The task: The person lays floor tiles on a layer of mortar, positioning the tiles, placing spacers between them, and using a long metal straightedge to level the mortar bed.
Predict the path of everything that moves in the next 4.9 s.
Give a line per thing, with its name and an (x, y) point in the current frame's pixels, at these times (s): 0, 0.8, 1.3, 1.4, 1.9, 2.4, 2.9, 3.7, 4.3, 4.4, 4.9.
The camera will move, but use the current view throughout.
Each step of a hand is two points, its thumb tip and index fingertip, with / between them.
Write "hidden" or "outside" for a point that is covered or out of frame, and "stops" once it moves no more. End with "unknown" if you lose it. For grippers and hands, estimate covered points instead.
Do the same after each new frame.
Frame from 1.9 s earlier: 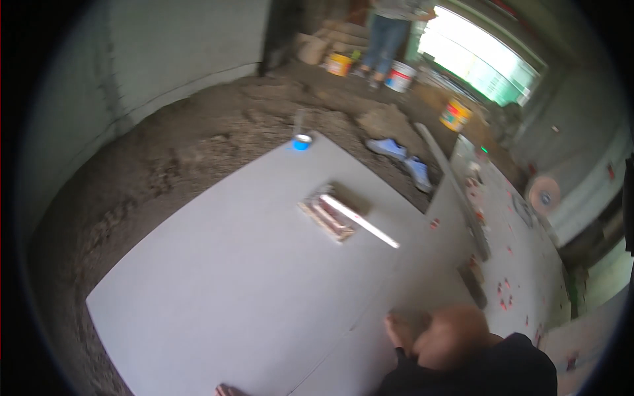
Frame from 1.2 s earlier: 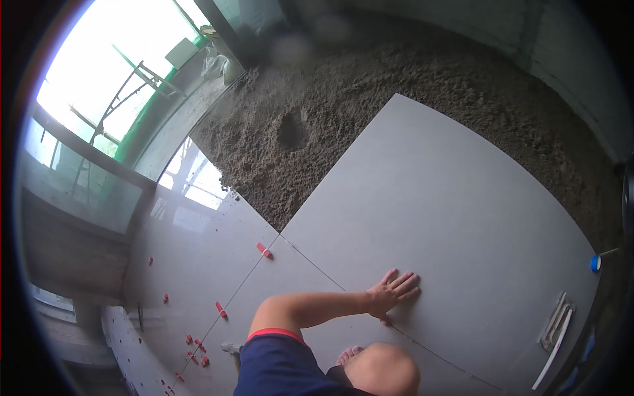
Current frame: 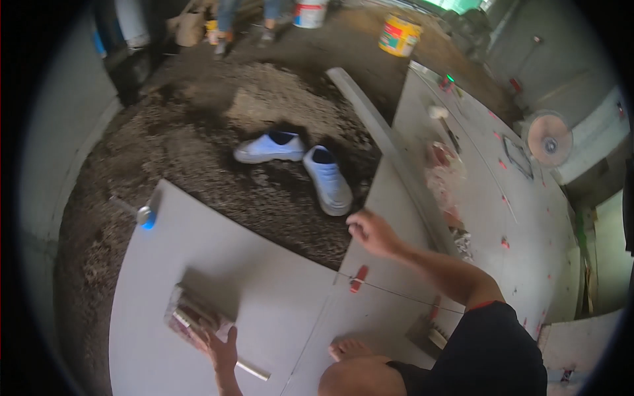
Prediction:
red tile leveling wedge: hidden hidden hidden hidden hidden hidden hidden (335, 327) (321, 272) (317, 281) (324, 290)
red tile leveling wedge: hidden hidden hidden hidden hidden hidden hidden (326, 338) (340, 328) stops
left hand: (228, 332)/(194, 322) (227, 332)/(189, 323) (227, 331)/(189, 323) (226, 332)/(188, 324) (227, 336)/(192, 324) (230, 339)/(196, 327) (227, 338)/(194, 323) (332, 341)/(329, 336) (338, 338)/(332, 328) (336, 333)/(329, 324) (317, 295)/(304, 294)
right hand: (353, 230)/(352, 223) (443, 192)/(444, 188) (449, 176)/(451, 170) (448, 183)/(449, 182) (441, 168)/(442, 167) (435, 170)/(438, 173) (443, 183)/(445, 182) (336, 333)/(335, 333) (322, 271)/(325, 260) (319, 278)/(321, 270) (330, 266)/(332, 258)

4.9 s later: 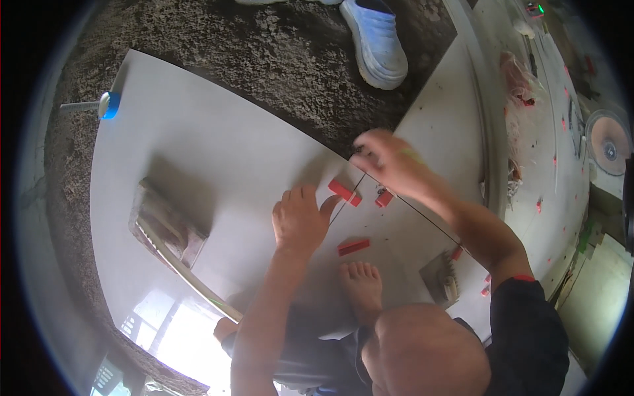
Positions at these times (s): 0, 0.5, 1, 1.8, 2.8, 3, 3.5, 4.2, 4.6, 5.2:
red tile leveling wedge: (344, 192) (353, 204) (360, 206) (354, 200) stops
red tile leveling wedge: (354, 247) (354, 247) (354, 247) (354, 247) (354, 247) (354, 247) (354, 247) (354, 247) (354, 247) (341, 252)
left hand: (332, 198)/(314, 192) (357, 209)/(332, 210) (356, 207)/(356, 210) (308, 250)/(291, 230) (310, 252)/(294, 230) (311, 252)/(295, 229) (308, 247)/(291, 223) (315, 248)/(294, 222) (321, 239)/(299, 209) (348, 162)/(334, 148)
right hand: (361, 161)/(365, 149) (426, 148)/(433, 126) (424, 149)/(431, 125) (369, 176)/(362, 158) (374, 179)/(367, 158) (371, 172)/(365, 165) (371, 165)/(366, 162) (358, 173)/(357, 169) (379, 149)/(383, 141) (346, 252)/(345, 246)

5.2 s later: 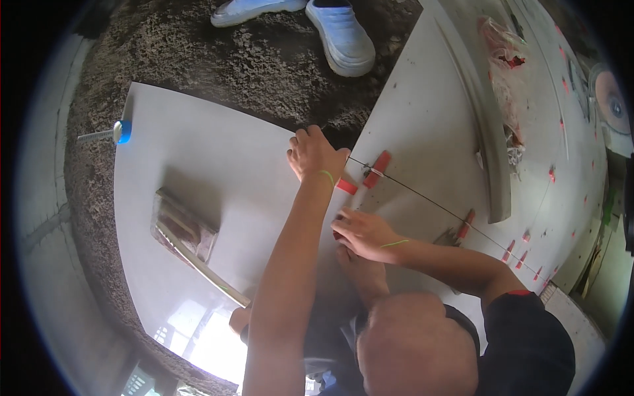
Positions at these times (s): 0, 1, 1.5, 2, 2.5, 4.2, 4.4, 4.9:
clear plastic bag of red wedges: (502, 45) (502, 45) (502, 45) (502, 45) (502, 45) (502, 45) (506, 47) (507, 17)
red tile leveling wedge: (339, 236) (329, 227) (314, 205) (270, 270) (284, 287) stops
left hand: (337, 150)/(321, 139) (334, 157)/(332, 135) (319, 221)/(305, 202) (281, 284)/(280, 281) (290, 293)/(280, 298) (250, 307)/(248, 309) (227, 310)/(226, 316) (198, 337)/(197, 339)
right hand: (344, 235)/(342, 229) (331, 239)/(330, 233) (323, 204)/(316, 183) (268, 264)/(268, 259) (281, 281)/(280, 275) (477, 61)/(482, 58) (507, 58)/(506, 63) (522, 7)/(518, 10)

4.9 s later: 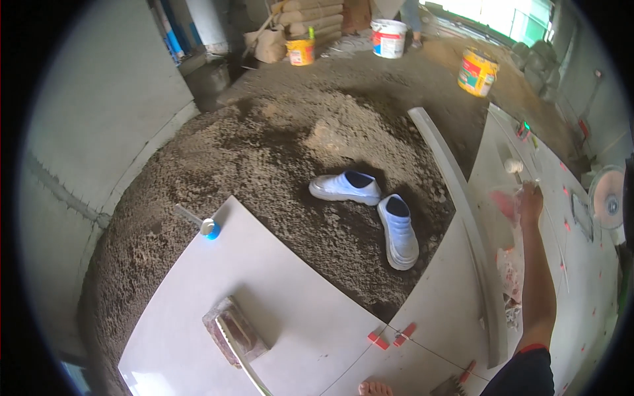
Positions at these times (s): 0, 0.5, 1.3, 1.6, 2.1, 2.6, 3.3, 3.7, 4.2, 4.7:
clear plastic bag of red wedges: (509, 203) (200, 314) outside (196, 371) (176, 386) stops
right hand: (522, 186)/(519, 190) (199, 306)/(201, 296) outside (203, 371)/(196, 363) outside outside outside outside outside outside

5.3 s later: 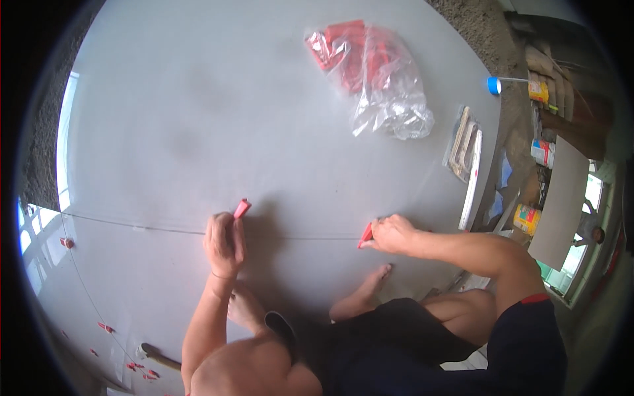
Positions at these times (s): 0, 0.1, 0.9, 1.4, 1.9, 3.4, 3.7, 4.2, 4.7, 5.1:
red tile leveling wedge: (241, 210) (246, 206) (225, 213) (250, 224) (247, 221) (248, 242) stops
red tile leveling wedge: hidden hidden hidden hidden hidden hidden hidden (172, 196) (155, 196) (149, 203)
left hand: (236, 220)/(234, 217) (238, 218)/(236, 215) (225, 218)/(223, 211) (207, 216)/(173, 191) (208, 215)/(177, 192) (227, 218)/(193, 179) (227, 220)/(192, 180) (223, 210)/(205, 180) (216, 247)/(212, 221) (132, 224)/(118, 212)
right hand: (364, 246)/(384, 228) (366, 246)/(381, 234) (234, 185)/(257, 188) (249, 194)/(270, 196) (245, 236)/(262, 210) (368, 78)/(369, 68) (391, 104)/(395, 94) (184, 185)/(195, 174) (147, 180)/(157, 165) (143, 182)/(151, 173)

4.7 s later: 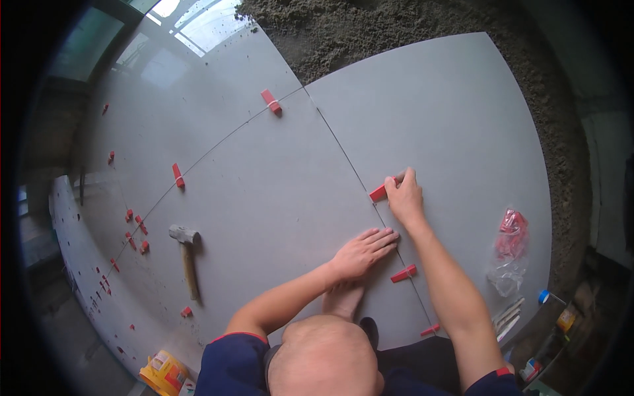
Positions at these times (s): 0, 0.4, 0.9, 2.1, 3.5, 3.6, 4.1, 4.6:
red tile leveling wedge: (383, 191) (381, 192) (380, 193) (364, 199) stops
red tile leveling wedge: hidden hidden hidden hidden (408, 149) (369, 108) (333, 105) (316, 107)
left hand: (376, 257)/(395, 243) (355, 184)/(361, 168) (390, 140)/(386, 111) (370, 131)/(371, 106) (340, 153)/(333, 127) (341, 152)/(337, 127) unknown
right hand: (389, 178)/(399, 179) (390, 178)/(398, 180) (386, 185)/(394, 191) (358, 205)/(368, 207) (420, 158)/(417, 157) (377, 113)/(379, 110) (343, 107)/(337, 100) (327, 107)/(326, 96)

